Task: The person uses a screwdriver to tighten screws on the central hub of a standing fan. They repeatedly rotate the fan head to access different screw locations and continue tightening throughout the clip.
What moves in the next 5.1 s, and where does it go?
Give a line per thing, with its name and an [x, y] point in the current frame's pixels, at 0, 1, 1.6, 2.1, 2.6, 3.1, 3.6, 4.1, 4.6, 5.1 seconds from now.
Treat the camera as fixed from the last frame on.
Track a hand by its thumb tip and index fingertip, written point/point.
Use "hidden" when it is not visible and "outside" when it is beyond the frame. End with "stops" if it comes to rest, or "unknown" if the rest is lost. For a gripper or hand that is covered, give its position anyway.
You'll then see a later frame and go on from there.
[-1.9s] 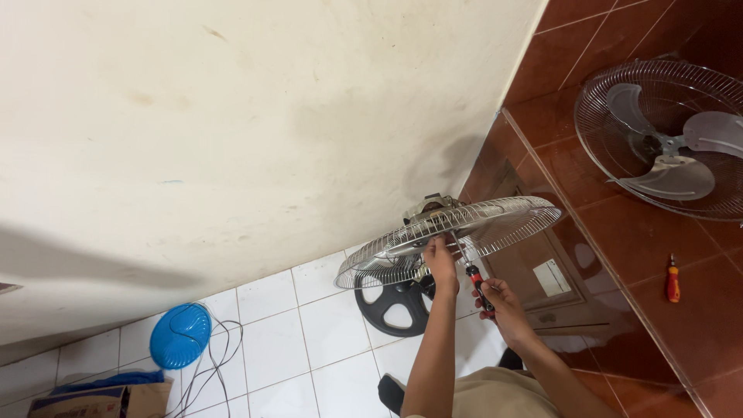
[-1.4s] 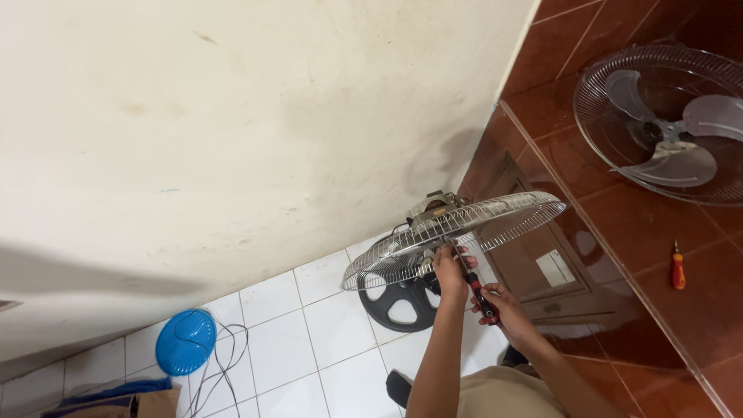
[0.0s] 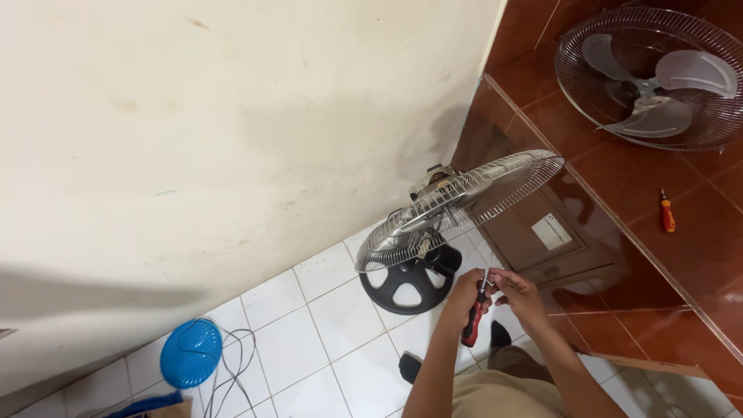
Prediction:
red and black screwdriver: [477, 307] [594, 272] [625, 272] [615, 255] [629, 252] [630, 251] [636, 248] [624, 249] stops
small red and yellow screwdriver: [666, 212] [666, 212] [666, 212] [666, 212] [681, 226] [704, 221] [709, 217] [717, 219] hidden hidden
left hand: [479, 272]/[489, 280] [593, 242]/[608, 244] [629, 240]/[639, 257] [633, 229]/[620, 229] [644, 231]/[634, 229] [647, 233]/[639, 233] [653, 232]/[644, 229] [638, 238]/[635, 233] [641, 240]/[641, 239] [636, 240]/[630, 240]
right hand: [498, 278]/[489, 274] [597, 248]/[584, 248] [628, 257]/[625, 254] [658, 222]/[662, 220] [653, 234]/[657, 233] [654, 235]/[657, 231] [651, 237]/[656, 233] [662, 241]/[660, 236] [645, 241]/[648, 236] [670, 245]/[671, 244]

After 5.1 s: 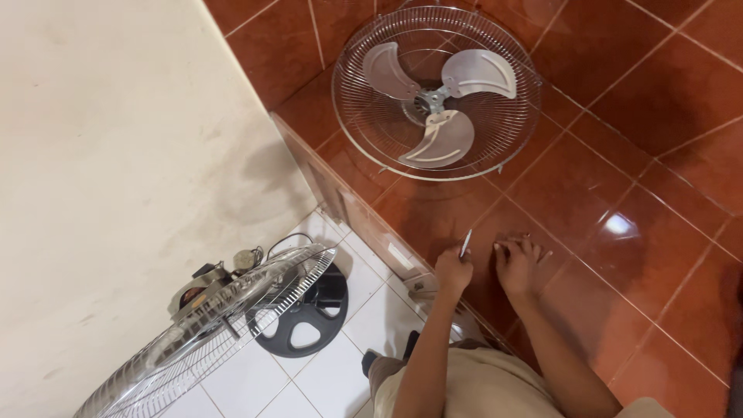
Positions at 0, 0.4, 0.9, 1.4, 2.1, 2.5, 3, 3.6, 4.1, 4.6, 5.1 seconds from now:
red and black screwdriver: [460, 260] [476, 257] [479, 257] [469, 272] [400, 314] [335, 342] [303, 338] [287, 333] [287, 321] [277, 324] [284, 319]
standing fan head with wire guard: [215, 320] [215, 320] [215, 320] [215, 320] [215, 320] [215, 320] [215, 320] [215, 320] [215, 320] [202, 327] [186, 344]
small red and yellow screwdriver: hidden hidden [522, 266] [526, 263] [483, 318] stops
left hand: [467, 251]/[465, 250] [487, 247]/[483, 252] [492, 247]/[488, 244] [485, 250]/[486, 255] [386, 282]/[403, 291] [304, 303]/[327, 302] [284, 316]/[285, 304] [272, 316]/[273, 305] [271, 312]/[274, 301] [208, 330]/[186, 338] [168, 337]/[116, 370]
right hand: [498, 249]/[501, 246] [510, 252]/[514, 249] [515, 251]/[518, 247] [512, 253]/[520, 245] [412, 302]/[400, 309] [340, 324]/[336, 348] [307, 336]/[305, 355] [292, 334]/[293, 351] [294, 320]/[284, 336] [289, 320]/[278, 333] [295, 318]/[289, 329]

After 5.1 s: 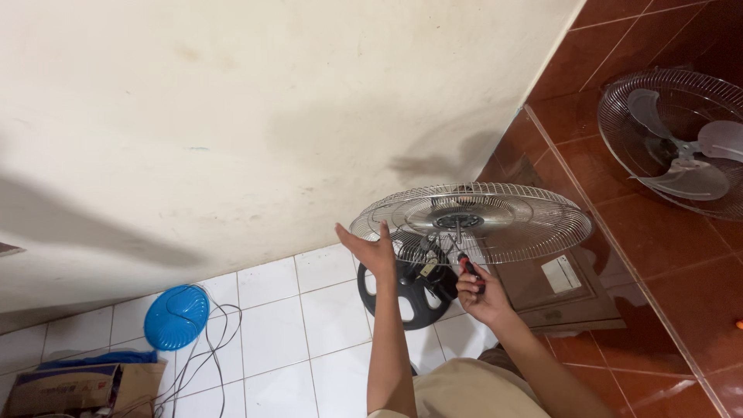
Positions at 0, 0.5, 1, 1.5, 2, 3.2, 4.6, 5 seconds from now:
red and black screwdriver: [464, 260] [445, 277] [454, 277] [457, 277] [484, 287] [471, 270] [466, 272] [463, 272]
left hand: [385, 221]/[337, 224] [391, 245]/[355, 249] [428, 256]/[401, 255] [438, 241]/[449, 240] [464, 248]/[463, 243] [464, 254]/[457, 250] [452, 246]/[449, 247] [414, 243]/[391, 251]
right hand: [474, 264]/[466, 269] [452, 286]/[441, 294] [458, 284]/[448, 290] [463, 284]/[452, 289] [493, 296]/[481, 302] [478, 275]/[467, 283] [474, 277]/[463, 286] [471, 277]/[459, 285]

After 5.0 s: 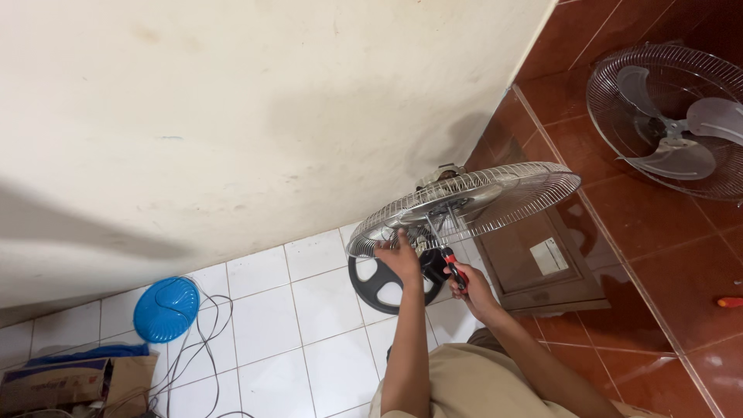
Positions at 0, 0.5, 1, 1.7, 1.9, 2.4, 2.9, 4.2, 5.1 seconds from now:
left hand: [401, 231]/[379, 239] [381, 230]/[339, 253] [402, 229]/[349, 255] [386, 227]/[349, 256] [381, 228]/[349, 256] [377, 232]/[353, 256] [376, 232]/[352, 257] [435, 231]/[436, 234] [447, 233]/[444, 239]
right hand: [459, 264]/[447, 272] [460, 265]/[447, 272] [460, 266]/[446, 272] [461, 267]/[448, 273] [460, 266]/[448, 272] [462, 254]/[447, 264] [457, 250]/[444, 263] [452, 251]/[442, 260] [446, 254]/[442, 258]

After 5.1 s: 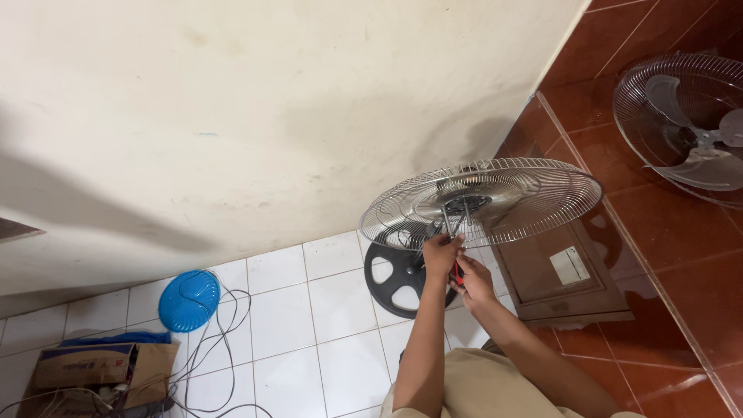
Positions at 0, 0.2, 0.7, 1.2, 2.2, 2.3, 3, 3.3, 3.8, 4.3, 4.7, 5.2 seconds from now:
left hand: [462, 234]/[459, 240] [465, 237]/[454, 245] [454, 238]/[447, 246] [450, 238]/[450, 238] [462, 235]/[456, 240] [465, 238]/[454, 241] [452, 232]/[458, 233] [446, 232]/[454, 236] [462, 240]/[453, 238] [454, 240]/[445, 234] [458, 251]/[444, 248] [454, 246]/[445, 247]
right hand: [461, 255]/[457, 259] [458, 257]/[456, 257] [469, 245]/[450, 256] [474, 230]/[469, 233] [475, 224]/[466, 232] stops

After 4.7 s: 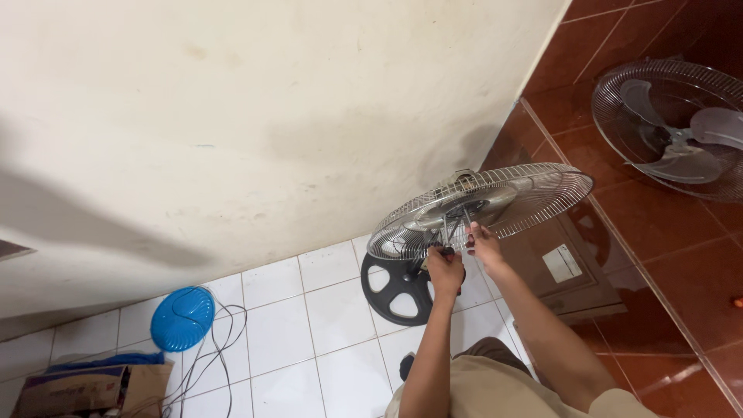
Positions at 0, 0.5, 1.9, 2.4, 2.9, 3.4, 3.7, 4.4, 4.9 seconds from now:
left hand: [458, 253]/[445, 250] [455, 248]/[446, 249] [461, 252]/[453, 258] [466, 252]/[457, 257] [458, 249]/[458, 255] [467, 249]/[452, 254] [459, 248]/[458, 256] [470, 250]/[457, 255] [458, 249]/[466, 255]

